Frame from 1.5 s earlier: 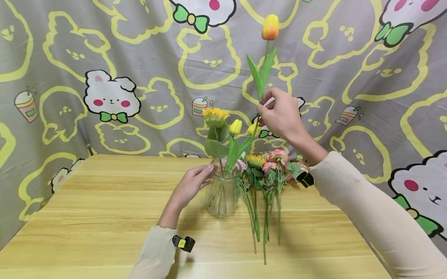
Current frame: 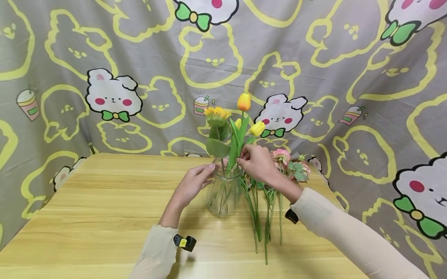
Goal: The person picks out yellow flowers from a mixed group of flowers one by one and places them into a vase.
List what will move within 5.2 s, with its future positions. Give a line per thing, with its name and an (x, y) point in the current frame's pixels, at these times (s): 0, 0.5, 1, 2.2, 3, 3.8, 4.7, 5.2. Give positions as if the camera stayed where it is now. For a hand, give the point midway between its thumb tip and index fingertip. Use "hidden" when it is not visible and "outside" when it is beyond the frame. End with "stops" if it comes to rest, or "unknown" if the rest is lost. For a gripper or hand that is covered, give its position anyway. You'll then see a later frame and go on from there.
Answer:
orange-yellow tulip: (240, 143) (240, 147) (244, 151) stops
yellow sunflower: (256, 181) (256, 181) (256, 181) (256, 181) (258, 180) (258, 179) (261, 168) (266, 153)
right hand: (239, 161) (239, 165) (241, 164) (259, 162) (261, 181) (259, 184) (262, 167) (267, 147)

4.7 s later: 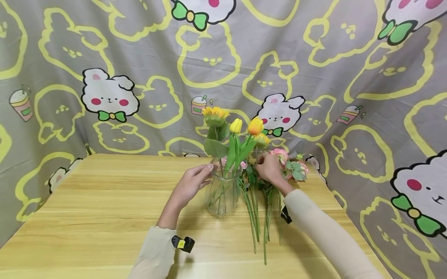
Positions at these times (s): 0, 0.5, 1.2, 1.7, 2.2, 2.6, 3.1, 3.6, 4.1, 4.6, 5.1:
yellow sunflower: (260, 168) (264, 153) (272, 117) (283, 81) (257, 98) (242, 121) (232, 144) (228, 154) stops
right hand: (260, 167) (265, 147) (273, 111) (282, 79) (254, 103) (238, 124) (228, 147) (225, 156) (229, 161) (229, 158) (236, 162)

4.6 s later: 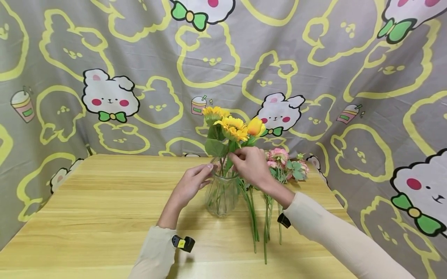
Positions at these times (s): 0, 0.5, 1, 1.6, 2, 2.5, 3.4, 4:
orange-yellow tulip: (246, 146) (246, 146) (246, 146) (246, 146) (240, 146) (239, 145) (237, 140) (238, 139)
yellow sunflower: (228, 156) (228, 156) (228, 156) (228, 156) (226, 152) (224, 149) (222, 144) (222, 144)
clear glass vase: (221, 194) (221, 194) (221, 194) (221, 194) (222, 190) (221, 187) (220, 180) (220, 180)
right hand: (229, 157) (236, 162) (242, 169) (236, 176) (238, 171) (236, 167) (234, 161) (235, 162)

